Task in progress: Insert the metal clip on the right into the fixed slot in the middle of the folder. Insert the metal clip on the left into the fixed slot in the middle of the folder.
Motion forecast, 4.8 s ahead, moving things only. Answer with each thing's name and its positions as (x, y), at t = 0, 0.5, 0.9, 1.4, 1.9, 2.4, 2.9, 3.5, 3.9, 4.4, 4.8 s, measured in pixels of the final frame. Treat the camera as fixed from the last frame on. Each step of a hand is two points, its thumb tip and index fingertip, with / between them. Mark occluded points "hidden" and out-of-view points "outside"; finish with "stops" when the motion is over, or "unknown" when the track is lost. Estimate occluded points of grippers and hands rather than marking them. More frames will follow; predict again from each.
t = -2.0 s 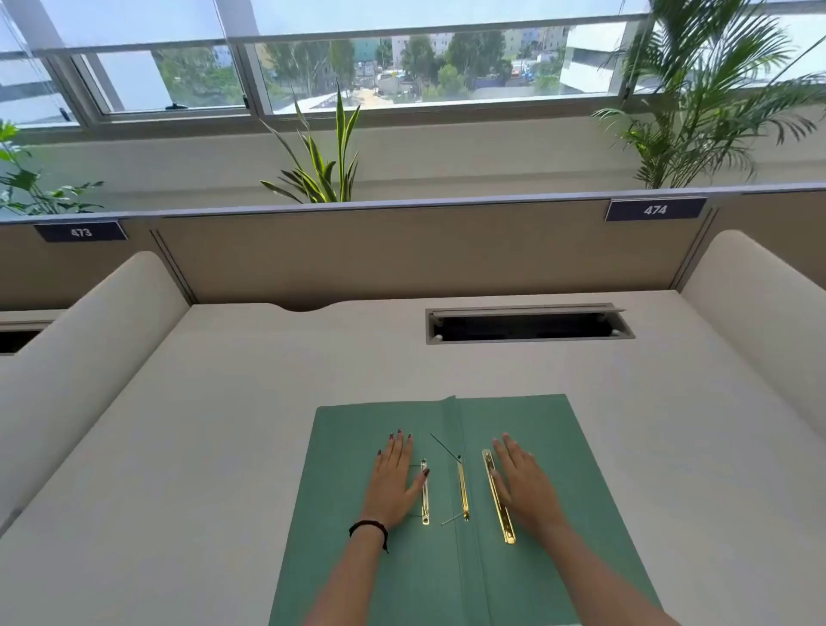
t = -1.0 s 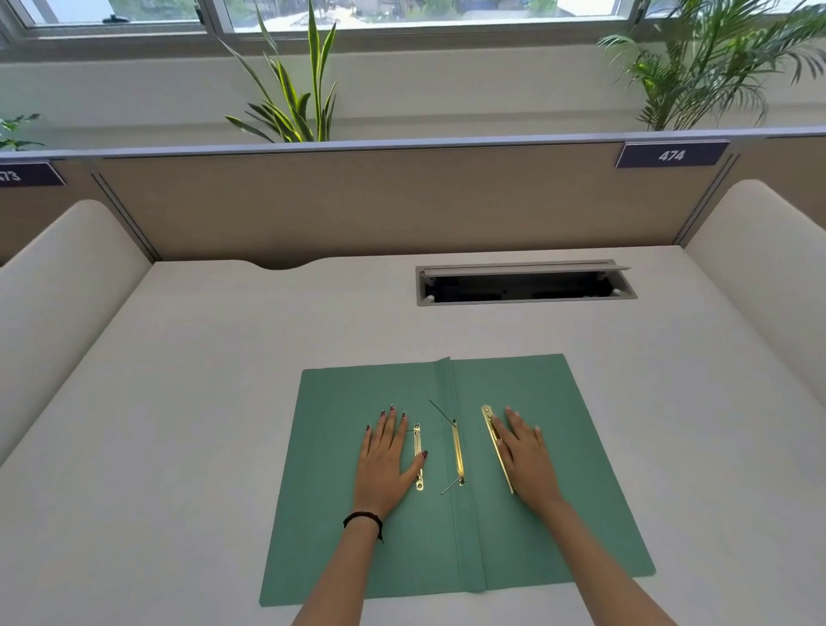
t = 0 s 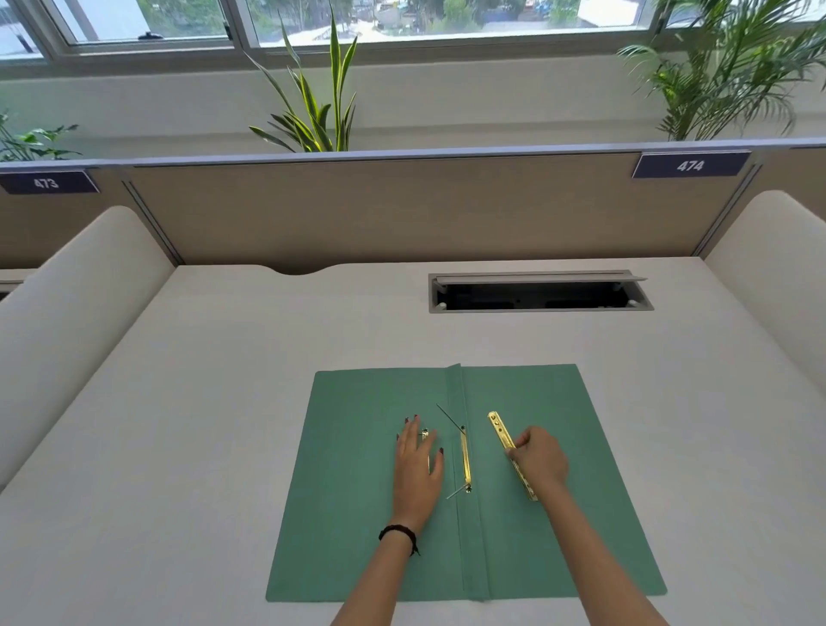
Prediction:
long gold metal clip bar: (514, 456) (471, 440) (452, 430) (450, 433) (452, 434) (453, 436) (458, 437) (452, 441) (455, 451) (466, 459) (468, 463)
left hand: (437, 447)/(436, 428) (453, 435)/(451, 414) (445, 444)/(453, 425) (452, 443)/(456, 420) (452, 440)/(455, 424) (450, 506)/(466, 486) (454, 472)/(463, 476) (451, 473)/(463, 480) (448, 476)/(460, 470) (466, 454)/(451, 419) (478, 460)/(455, 416)
right hand: (508, 451)/(517, 447) (471, 429)/(473, 435) (451, 418)/(455, 425) (450, 421)/(453, 425) (453, 424)/(455, 428) (451, 426)/(454, 434) (454, 427)/(458, 432) (450, 429)/(454, 435) (456, 439)/(457, 444) (469, 447)/(473, 437) (465, 422)/(464, 425)

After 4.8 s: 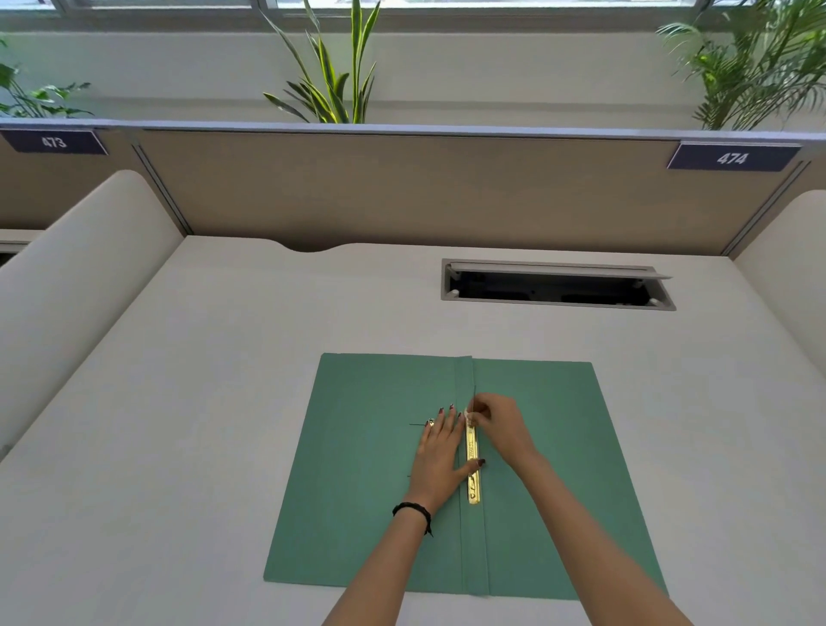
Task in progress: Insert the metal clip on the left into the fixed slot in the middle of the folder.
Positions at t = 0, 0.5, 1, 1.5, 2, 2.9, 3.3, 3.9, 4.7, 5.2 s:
left hand: (482, 454)/(461, 408) (482, 454)/(460, 408) (483, 456)/(461, 409) (482, 455)/(461, 408) (482, 455)/(461, 408) (479, 453)/(460, 408) (470, 454)/(470, 419) (481, 471)/(469, 421) (473, 457)/(459, 420) (284, 488)/(276, 474)
right hand: (472, 416)/(471, 418) (466, 410)/(465, 412) (475, 413)/(479, 413) (473, 413)/(477, 414) (472, 415)/(475, 415) (488, 434)/(474, 434) (480, 481)/(471, 485) (474, 505)/(470, 504) (500, 509)/(479, 502) (507, 489)/(493, 475)

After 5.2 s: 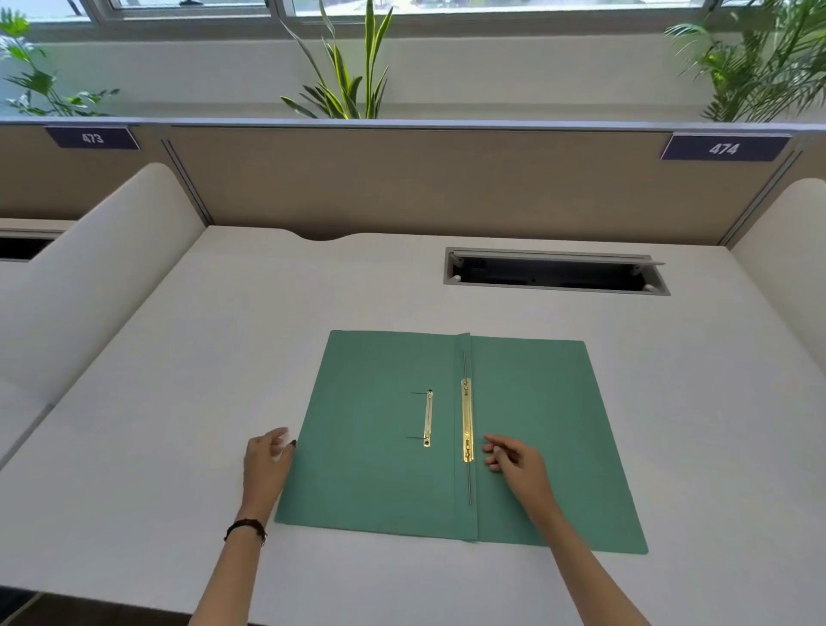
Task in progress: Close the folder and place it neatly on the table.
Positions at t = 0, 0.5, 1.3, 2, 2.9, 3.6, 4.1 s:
green paper folder: (461, 432) (453, 433) (539, 425) (479, 428) (479, 413) (415, 348) (389, 309)
left hand: (293, 446)/(286, 434) (278, 407)/(290, 422) (467, 434)/(468, 424) (407, 463)/(394, 446) (398, 459)/(399, 439) (337, 412)/(334, 392) (320, 371)/(318, 360)
right hand: (498, 452)/(485, 440) (484, 452)/(467, 442) (620, 398)/(602, 389) (557, 464)/(552, 443) (553, 458)/(555, 430) (474, 404)/(473, 393) (458, 363)/(448, 356)

